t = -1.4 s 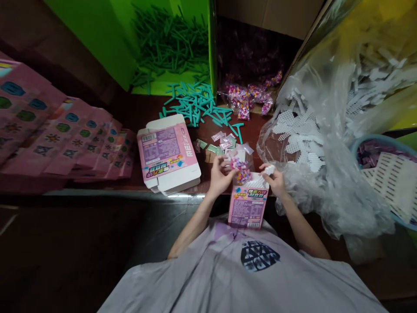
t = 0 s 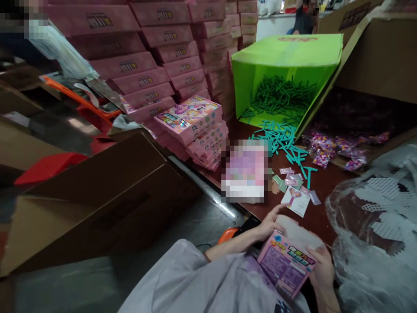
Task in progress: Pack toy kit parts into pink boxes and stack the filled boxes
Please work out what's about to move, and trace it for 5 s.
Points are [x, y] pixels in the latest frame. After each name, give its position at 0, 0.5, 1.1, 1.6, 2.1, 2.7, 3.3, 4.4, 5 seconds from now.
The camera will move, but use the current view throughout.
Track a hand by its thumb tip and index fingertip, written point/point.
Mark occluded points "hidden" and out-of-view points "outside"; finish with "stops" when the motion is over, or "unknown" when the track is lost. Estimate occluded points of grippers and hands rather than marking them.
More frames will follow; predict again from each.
pink toy kit box: [287, 259] [285, 260] [296, 250] [178, 99] [183, 106] [195, 105] stops
pink toy kit box: [246, 170] [246, 170] [246, 170] [246, 170] [247, 168] [245, 166] [247, 155] [267, 169] [279, 241]
left hand: [289, 232]/[293, 215] [292, 237]/[291, 236] [283, 253]/[297, 239] [175, 111]/[165, 107] [177, 134]/[168, 113] [234, 167]/[229, 164] [234, 153]/[234, 153] [259, 170]/[259, 172] [279, 207]/[284, 207]
right hand: [308, 245]/[307, 232] [307, 248]/[303, 244] [301, 261]/[303, 244] [289, 194]/[289, 190] [257, 185]/[264, 175] [253, 181]/[258, 176] [248, 171]/[255, 166] [280, 191]/[276, 189] [305, 222]/[300, 227]

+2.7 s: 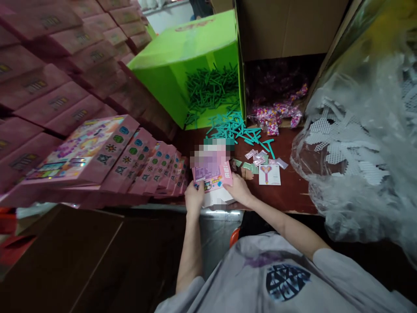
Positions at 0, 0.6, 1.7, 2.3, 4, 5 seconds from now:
pink toy kit box: [212, 171] [210, 160] [229, 165] [272, 218] hidden [279, 213]
left hand: [202, 179]/[196, 178] [194, 165]/[195, 166] [220, 172]/[222, 172] [258, 191]/[262, 188] unknown
right hand: [226, 182]/[228, 174] [216, 175]/[221, 166] [247, 181]/[245, 179] [282, 190]/[281, 196] unknown

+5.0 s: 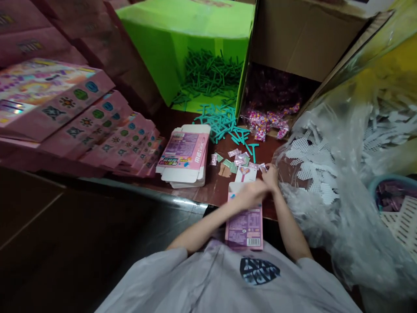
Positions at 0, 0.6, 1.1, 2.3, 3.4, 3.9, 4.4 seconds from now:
small lilac packet: [263, 168] [264, 176] [265, 177] [265, 176] [269, 180] hidden hidden
white card with pink print: [246, 175] [251, 171] [247, 166] [246, 169] [252, 173] [254, 168] [256, 168]
right hand: [264, 167]/[264, 166] [264, 175]/[265, 173] [265, 175]/[266, 174] [267, 174]/[267, 174] [263, 181]/[268, 175] [256, 171]/[260, 163] [257, 171]/[260, 166]

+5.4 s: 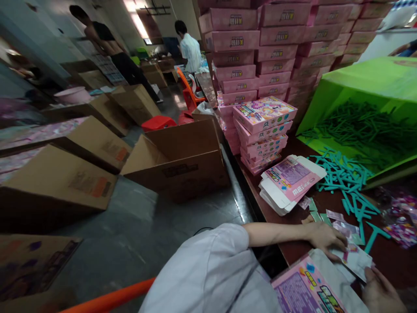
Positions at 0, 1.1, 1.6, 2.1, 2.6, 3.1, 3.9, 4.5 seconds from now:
pink toy kit box: [314, 289] [314, 289] [314, 289] [314, 289] [323, 310] outside outside [322, 309]
small lilac packet: hidden hidden [383, 298] [358, 299] hidden hidden hidden hidden
white card with pink print: [355, 260] [381, 262] [343, 283] [344, 268] hidden hidden hidden hidden
white card with pink print: hidden hidden hidden hidden [398, 291] [402, 290] [369, 310] hidden
left hand: [338, 263]/[344, 256] [362, 244]/[363, 229] [342, 270]/[333, 265] [342, 262]/[334, 259] [349, 271]/[338, 277] [328, 280]/[330, 290] [331, 292]/[347, 279] [330, 236]/[335, 238]
right hand: [365, 266]/[368, 268] [393, 269]/[392, 273] [376, 299]/[380, 298] [361, 307]/[354, 304] outside [401, 295]/outside outside outside

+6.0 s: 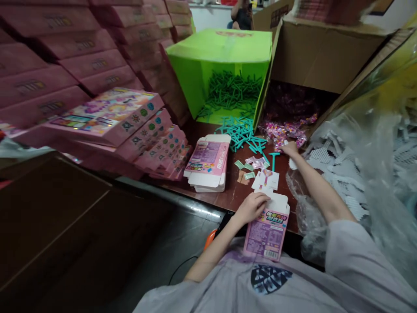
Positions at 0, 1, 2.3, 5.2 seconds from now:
pink toy kit box: [267, 229] [270, 226] [270, 229] [53, 59]
left hand: [266, 204]/[272, 201] [254, 180]/[250, 179] [261, 202]/[267, 198] [36, 104]/outside

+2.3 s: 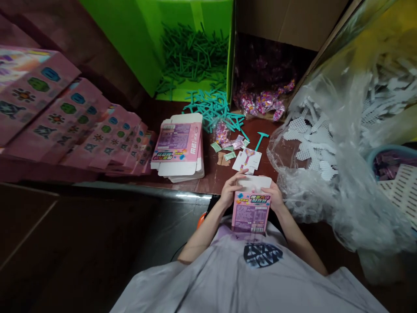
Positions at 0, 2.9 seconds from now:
right hand: [261, 189]/[261, 178] [255, 180]/[254, 173]

